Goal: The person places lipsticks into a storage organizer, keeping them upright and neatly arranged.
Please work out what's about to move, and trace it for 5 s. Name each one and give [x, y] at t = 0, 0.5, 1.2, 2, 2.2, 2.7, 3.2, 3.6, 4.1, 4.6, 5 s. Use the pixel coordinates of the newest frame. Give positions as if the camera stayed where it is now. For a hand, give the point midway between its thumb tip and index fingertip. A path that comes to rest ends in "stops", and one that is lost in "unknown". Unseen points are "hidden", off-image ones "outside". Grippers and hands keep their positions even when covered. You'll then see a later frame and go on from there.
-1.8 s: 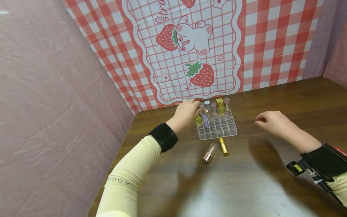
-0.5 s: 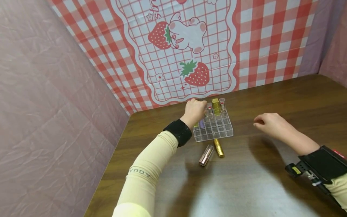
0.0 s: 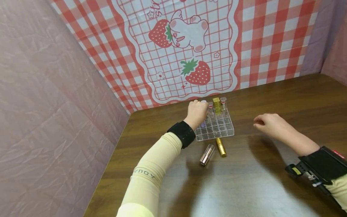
slim gold lipstick: [221, 147] [221, 147] [221, 147] [221, 147] [221, 147] [219, 146] [217, 145] [219, 145] [223, 120] [225, 102] [220, 100]
left hand: [211, 111] [210, 110] [192, 103] [179, 113] [179, 114] [179, 117] [181, 119] [180, 119] [182, 117] [192, 111] [210, 104]
right hand: [256, 124] [255, 124] [245, 114] [217, 124] [219, 138] [221, 149] [220, 149] [222, 147] [229, 122] [234, 103] [229, 101]

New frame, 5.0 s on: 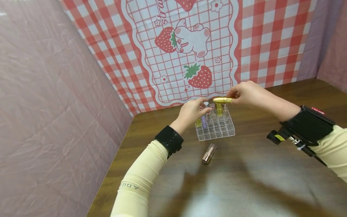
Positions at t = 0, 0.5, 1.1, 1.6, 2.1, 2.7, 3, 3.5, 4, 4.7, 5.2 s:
slim gold lipstick: [222, 100] [216, 102] [214, 100] [214, 108] [214, 115] [215, 117] [215, 118] [216, 120] [214, 117] stops
left hand: [213, 105] [220, 104] [218, 100] [217, 108] [217, 112] [216, 110] [216, 112] [215, 110] [197, 102] [180, 125] [181, 134]
right hand: [231, 101] [225, 101] [235, 100] [240, 103] [241, 106] [238, 109] [238, 110] [238, 112] [238, 112] [231, 123] [219, 133]

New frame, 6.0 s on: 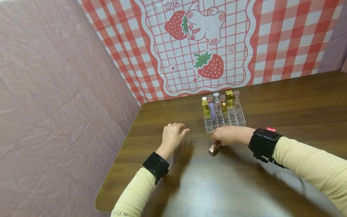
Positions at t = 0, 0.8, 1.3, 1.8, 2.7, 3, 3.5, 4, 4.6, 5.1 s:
rose-gold lipstick with clear cap: [215, 147] [215, 141] [228, 121] [258, 108] [272, 108] [270, 109] [254, 100] [232, 104] [230, 107] [230, 107]
right hand: [223, 143] [222, 139] [236, 121] [264, 110] [274, 104] [270, 103] [251, 94] [231, 97] [231, 102] [232, 103]

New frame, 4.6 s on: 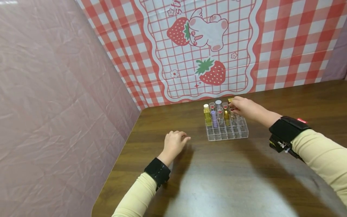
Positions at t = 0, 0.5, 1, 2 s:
right hand: [233, 110] [234, 111] [234, 111] [237, 98]

